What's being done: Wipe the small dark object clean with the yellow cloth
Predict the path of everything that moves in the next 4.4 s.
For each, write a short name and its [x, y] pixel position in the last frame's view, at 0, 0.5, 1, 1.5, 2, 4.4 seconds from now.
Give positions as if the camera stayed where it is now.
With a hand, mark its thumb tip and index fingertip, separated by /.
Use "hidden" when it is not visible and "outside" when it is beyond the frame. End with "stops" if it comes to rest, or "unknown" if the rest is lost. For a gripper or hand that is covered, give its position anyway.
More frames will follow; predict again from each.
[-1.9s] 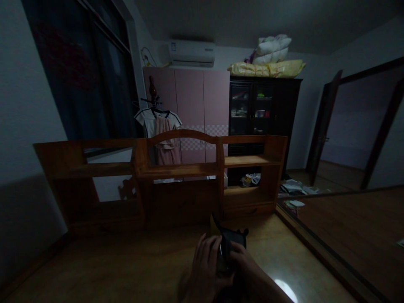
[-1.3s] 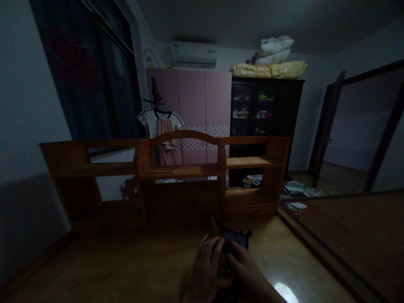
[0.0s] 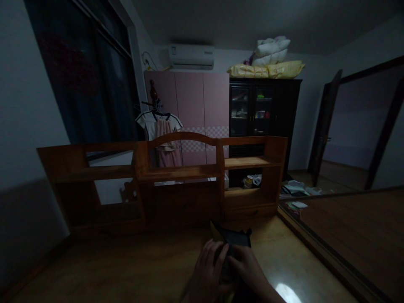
yellow and dark gray cloth: [234, 240] [234, 242] [233, 243] [234, 244] [234, 244] [238, 257]
left hand: [229, 275]/[227, 246] [229, 278]/[228, 248] [228, 279]/[227, 246] [229, 284]/[226, 245] [229, 293]/[232, 251] [233, 284]/[226, 248]
right hand: [228, 257]/[224, 256] [228, 264]/[222, 246] [225, 255]/[222, 250] [228, 270]/[219, 252] [226, 262]/[223, 251] [228, 255]/[224, 255]

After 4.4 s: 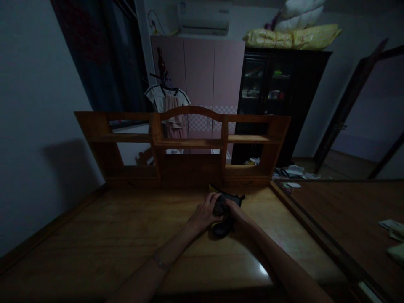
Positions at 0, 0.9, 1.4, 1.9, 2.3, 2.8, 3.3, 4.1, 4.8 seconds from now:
yellow and dark gray cloth: [229, 205] [230, 205] [230, 204] [231, 203] [231, 201] [231, 201] [231, 199] stops
left hand: [223, 216]/[221, 195] [223, 217]/[222, 196] [223, 217]/[222, 195] [222, 217]/[222, 195] [222, 217]/[222, 194] [223, 215]/[222, 193] [221, 216]/[221, 193] [216, 211]/[230, 202] [217, 217]/[224, 197]

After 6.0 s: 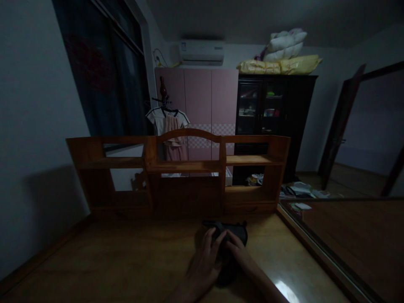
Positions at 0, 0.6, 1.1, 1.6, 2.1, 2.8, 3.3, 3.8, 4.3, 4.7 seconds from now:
left hand: [217, 257]/[224, 234] [220, 256]/[223, 231] [221, 254]/[223, 229] [222, 252]/[222, 227] [222, 250]/[221, 227] [224, 252]/[220, 227] [223, 255]/[222, 230] [220, 258]/[222, 232] [217, 260]/[224, 235] [216, 255]/[224, 237]
right hand: [227, 243]/[224, 231] [225, 243]/[224, 231] [226, 242]/[225, 231] [226, 240]/[224, 231] [231, 241]/[224, 232] [229, 237]/[224, 230] [227, 241]/[225, 231] [225, 243]/[221, 232] [225, 242]/[221, 236] [223, 236]/[220, 241]

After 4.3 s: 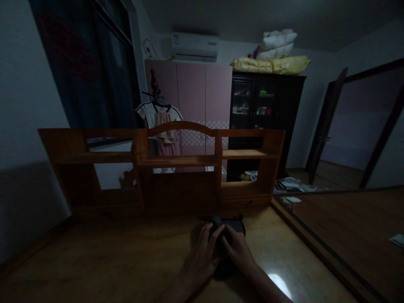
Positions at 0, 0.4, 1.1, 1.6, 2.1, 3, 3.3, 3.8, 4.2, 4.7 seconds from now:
left hand: [215, 255]/[222, 228] [214, 250]/[223, 231] [212, 256]/[226, 229] [216, 252]/[219, 222] [209, 242]/[209, 215] [213, 254]/[231, 235] [214, 252]/[229, 231] [217, 257]/[226, 228] [217, 253]/[220, 222] [212, 246]/[216, 220]
right hand: [223, 237]/[219, 231] [221, 230]/[218, 236] [225, 236]/[221, 225] [222, 230]/[226, 244] [218, 240]/[213, 226] [221, 241]/[219, 237] [225, 237]/[223, 223] [227, 234]/[222, 224] [224, 231]/[225, 224] [222, 242]/[217, 223]

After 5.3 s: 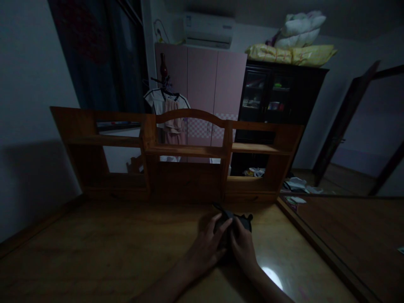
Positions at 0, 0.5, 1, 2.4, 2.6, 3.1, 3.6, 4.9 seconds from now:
left hand: [223, 248]/[230, 220] [221, 246]/[229, 220] [217, 242]/[226, 219] [214, 251]/[228, 233] [215, 251]/[229, 234] [215, 249]/[230, 236] [215, 246]/[231, 232] [217, 246]/[230, 225]
right hand: [231, 226]/[227, 219] [231, 225]/[230, 230] [228, 225]/[223, 217] [229, 230]/[227, 217] [229, 230]/[226, 219] [229, 227]/[226, 229] [224, 231]/[221, 217] [227, 232]/[221, 217]

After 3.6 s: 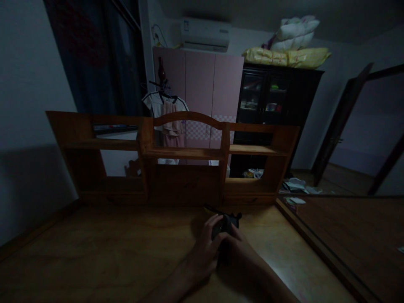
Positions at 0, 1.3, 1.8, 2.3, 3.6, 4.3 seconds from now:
left hand: [213, 250]/[229, 235] [215, 250]/[228, 228] [219, 251]/[230, 229] [216, 250]/[229, 228] [218, 242]/[223, 223] [216, 247]/[231, 233]
right hand: [222, 235]/[220, 220] [225, 236]/[220, 220] [225, 231]/[221, 228] [225, 235]/[220, 228] [221, 229]/[217, 223] [224, 233]/[222, 220]

